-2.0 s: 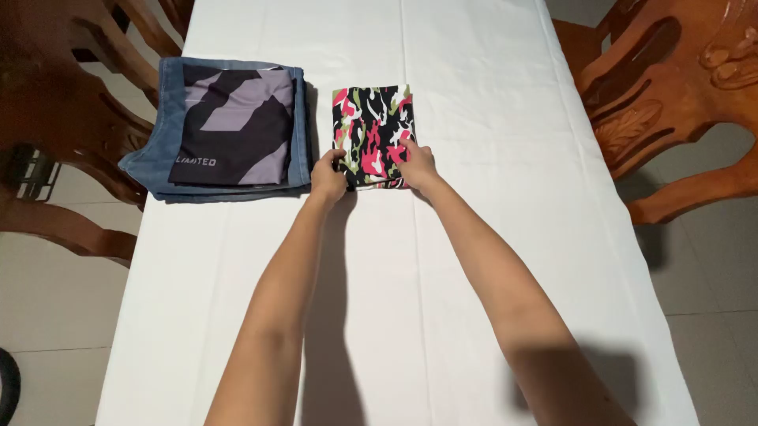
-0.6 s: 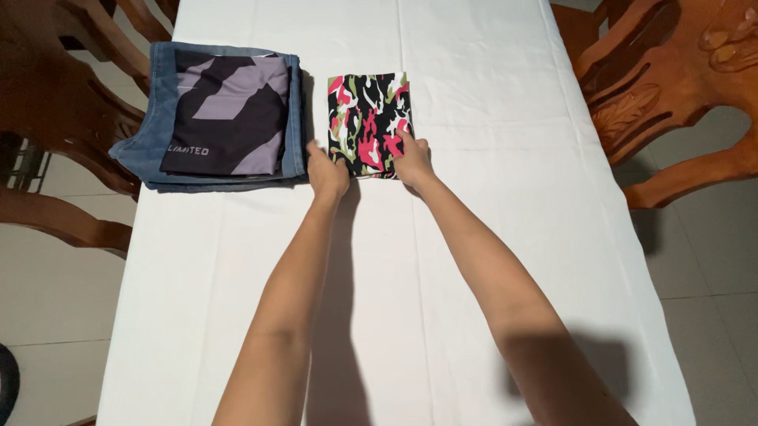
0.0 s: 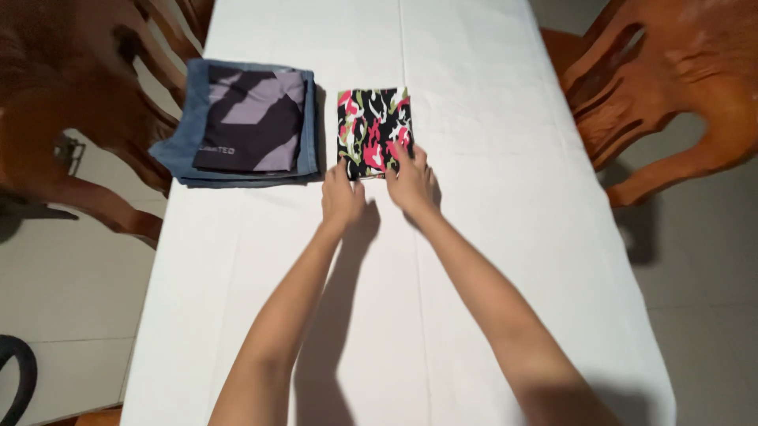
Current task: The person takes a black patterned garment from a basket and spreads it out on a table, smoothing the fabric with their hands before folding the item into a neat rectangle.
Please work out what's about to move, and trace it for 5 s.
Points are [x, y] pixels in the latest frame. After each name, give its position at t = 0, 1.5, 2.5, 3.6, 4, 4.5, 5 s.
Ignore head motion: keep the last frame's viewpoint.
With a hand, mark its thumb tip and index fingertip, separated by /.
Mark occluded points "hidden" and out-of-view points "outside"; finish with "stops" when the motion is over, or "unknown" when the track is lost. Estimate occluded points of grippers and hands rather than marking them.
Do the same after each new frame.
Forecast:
black patterned garment: hidden outside outside [371, 378] [372, 303] [369, 313] [369, 341]
left hand: [359, 182]/[342, 159] outside outside [297, 366]/[329, 363] [303, 335]/[288, 321] [339, 424]/[335, 394] [364, 406]/[358, 397]
right hand: [388, 170]/[397, 139] outside outside [448, 342]/[418, 330] [474, 282]/[469, 276] [360, 400]/[366, 379] [374, 415]/[378, 388]

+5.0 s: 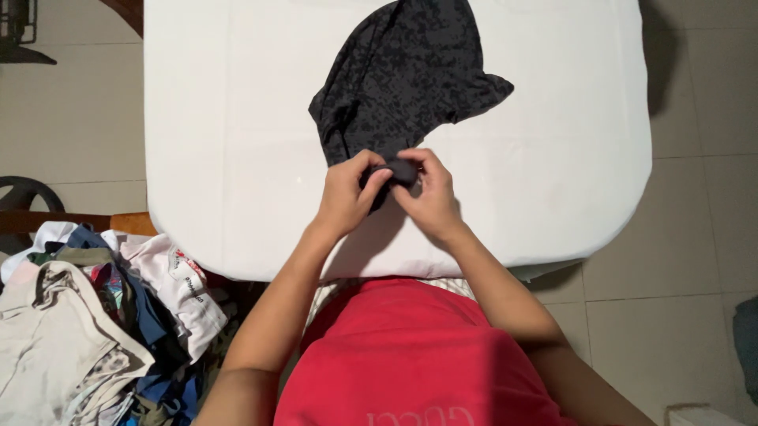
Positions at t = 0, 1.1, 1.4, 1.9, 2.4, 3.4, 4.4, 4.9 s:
black patterned garment: [400, 89] [413, 121] [399, 109] [395, 72] [402, 100] [373, 90] [377, 91] [390, 107]
left hand: [388, 172]/[381, 165] [335, 151]/[349, 162] [278, 100]/[301, 90] [379, 139]/[374, 137] [281, 57]/[295, 65] [374, 142]/[369, 140] [378, 140]/[377, 141] [390, 238]/[374, 219]
right hand: [395, 187]/[400, 160] [416, 180]/[402, 186] [486, 93]/[462, 77] [420, 139]/[424, 133] [482, 89]/[475, 63] [417, 130]/[418, 134] [384, 154]/[374, 147] [432, 71]/[415, 55]

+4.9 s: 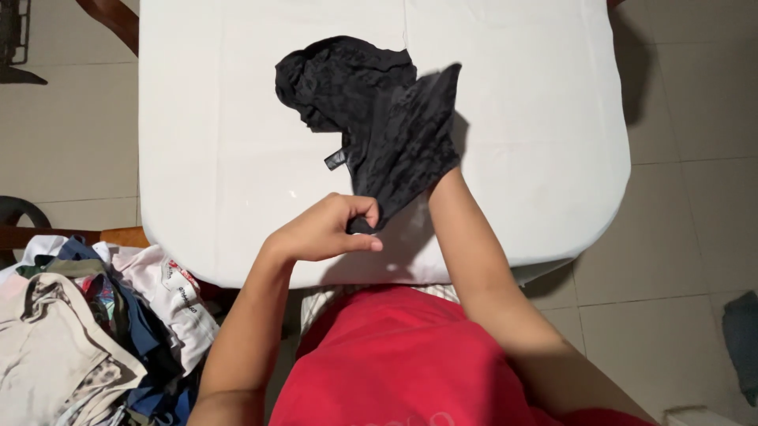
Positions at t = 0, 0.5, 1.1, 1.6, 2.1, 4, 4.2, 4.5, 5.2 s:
black patterned garment: [379, 118] [398, 106] [385, 115] [422, 128] [392, 109] [388, 193] [386, 194] [378, 182] [372, 173]
left hand: [383, 248]/[366, 230] [356, 179]/[344, 174] [400, 133]/[404, 123] [405, 213]/[404, 206] [349, 80]/[352, 71] [325, 185]/[342, 187] [318, 173]/[341, 173] [319, 149]/[327, 111] [271, 125]/[282, 96]
right hand: [421, 81]/[404, 66] [459, 71]/[440, 52] [423, 94]/[395, 82] [446, 85]/[417, 71] [485, 85]/[453, 68] [448, 112]/[403, 116] [444, 112]/[392, 124] [417, 111]/[390, 103] [470, 82]/[436, 51]

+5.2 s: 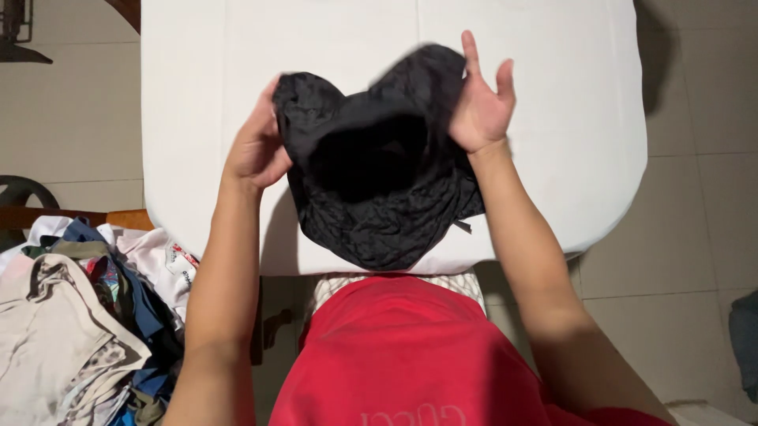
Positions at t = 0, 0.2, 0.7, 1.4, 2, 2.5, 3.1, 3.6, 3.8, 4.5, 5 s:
black patterned garment: [379, 166] [380, 179] [382, 171] [385, 177] [377, 164] [347, 159] [352, 149] [342, 154] [336, 149] [326, 146] [327, 151]
left hand: [275, 113]/[287, 83] [315, 140]/[308, 96] [290, 123]/[291, 85] [301, 149]/[311, 120] [263, 64]/[262, 74] [221, 78]/[183, 69] [413, 121]/[403, 118] [287, 82]/[290, 83] [209, 77]/[216, 78] [239, 124]/[238, 134] [220, 117]/[218, 125]
right hand: [485, 74]/[449, 40] [420, 115]/[412, 80] [467, 70]/[459, 58] [450, 122]/[438, 98] [433, 48]/[436, 53] [431, 92]/[425, 81] [465, 205]/[477, 205] [452, 166]/[428, 157] [453, 146]/[428, 145] [433, 167]/[416, 161] [451, 156]/[438, 156]

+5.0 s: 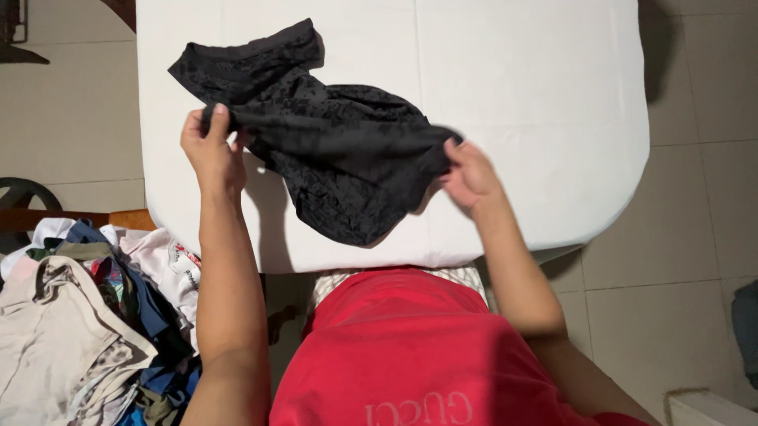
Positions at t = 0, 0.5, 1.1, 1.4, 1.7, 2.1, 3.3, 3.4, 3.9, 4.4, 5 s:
black patterned garment: [326, 140] [327, 141] [352, 64] [377, 1] [371, 69] [374, 71] [377, 80] [377, 81] [374, 83] [392, 103] [403, 100]
left hand: [220, 106]/[218, 114] [252, 150]/[270, 137] outside outside [327, 124]/[304, 113] [340, 146]/[313, 127] [348, 157]/[340, 159] [345, 156]/[337, 160] [341, 160]/[342, 156] [353, 199]/[353, 191] [259, 136]/[251, 119]
right hand: [449, 143]/[436, 143] [429, 177]/[410, 173] outside outside [528, 80]/[531, 78] [537, 111]/[541, 119] [558, 116]/[541, 126] [557, 119]/[542, 130] [552, 132]/[565, 141] [549, 185]/[549, 176] [338, 191]/[333, 176]

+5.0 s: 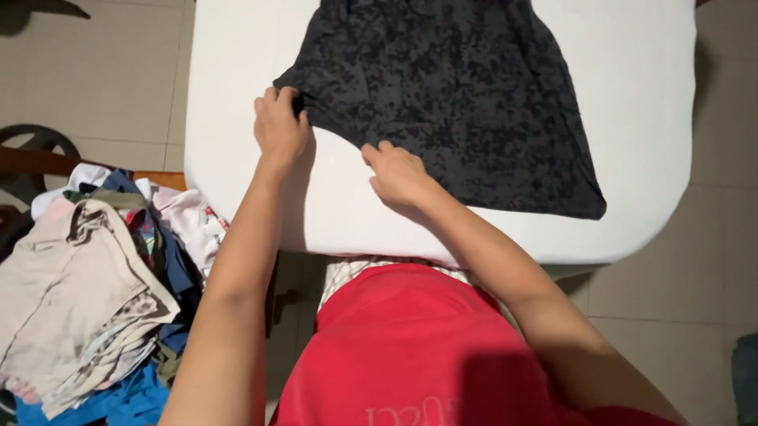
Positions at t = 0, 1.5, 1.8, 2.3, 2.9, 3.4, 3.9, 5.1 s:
black patterned garment: [450, 95] [432, 98] [428, 96] [431, 118] [430, 121] [423, 114] [404, 115] [374, 106]
left hand: [302, 113]/[297, 95] [249, 156]/[255, 136] [255, 167]/[260, 144] [312, 91]/[304, 72] [309, 110]/[309, 93] [312, 90]/[307, 79] [270, 147]/[258, 138] [219, 145]/[212, 139]
right hand: [373, 177]/[370, 161] [382, 207]/[372, 202] [375, 199]/[367, 187] [356, 33]/[338, 14] [394, 90]/[389, 77] [340, 35]/[345, 38] [311, 21]/[293, 15] [248, 5]/outside

